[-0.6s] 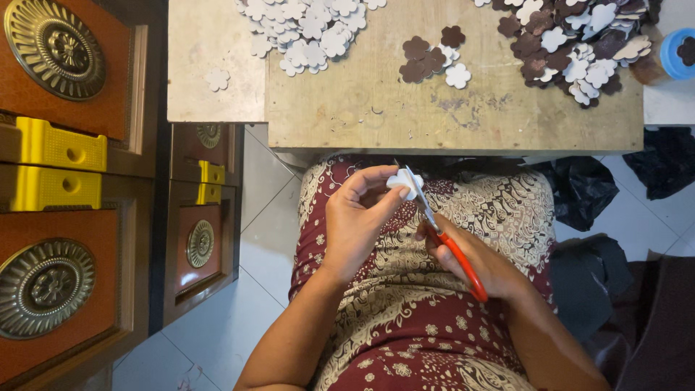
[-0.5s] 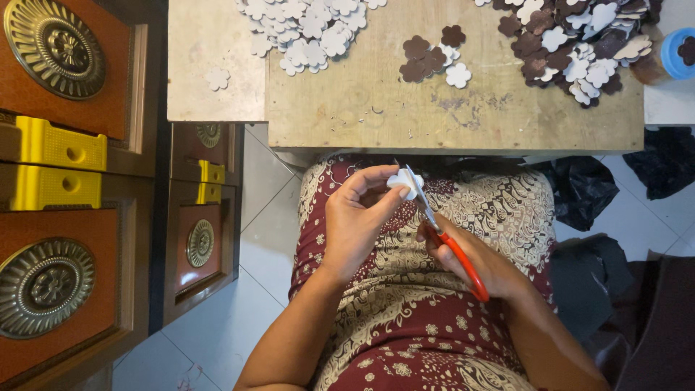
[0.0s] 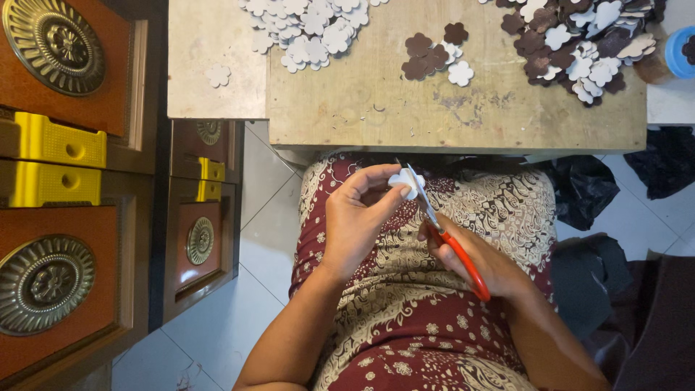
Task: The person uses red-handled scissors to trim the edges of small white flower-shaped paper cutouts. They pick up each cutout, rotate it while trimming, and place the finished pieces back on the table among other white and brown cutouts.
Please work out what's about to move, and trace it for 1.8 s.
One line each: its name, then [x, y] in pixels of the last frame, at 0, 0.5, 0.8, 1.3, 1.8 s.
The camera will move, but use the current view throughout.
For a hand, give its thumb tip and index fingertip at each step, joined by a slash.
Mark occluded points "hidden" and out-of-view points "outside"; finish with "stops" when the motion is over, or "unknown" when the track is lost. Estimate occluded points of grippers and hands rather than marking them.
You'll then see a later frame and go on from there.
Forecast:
right hand: [444, 249]/[424, 241] [441, 247]/[426, 237] [443, 247]/[432, 244] [443, 246]/[436, 250] [445, 247]/[433, 243]

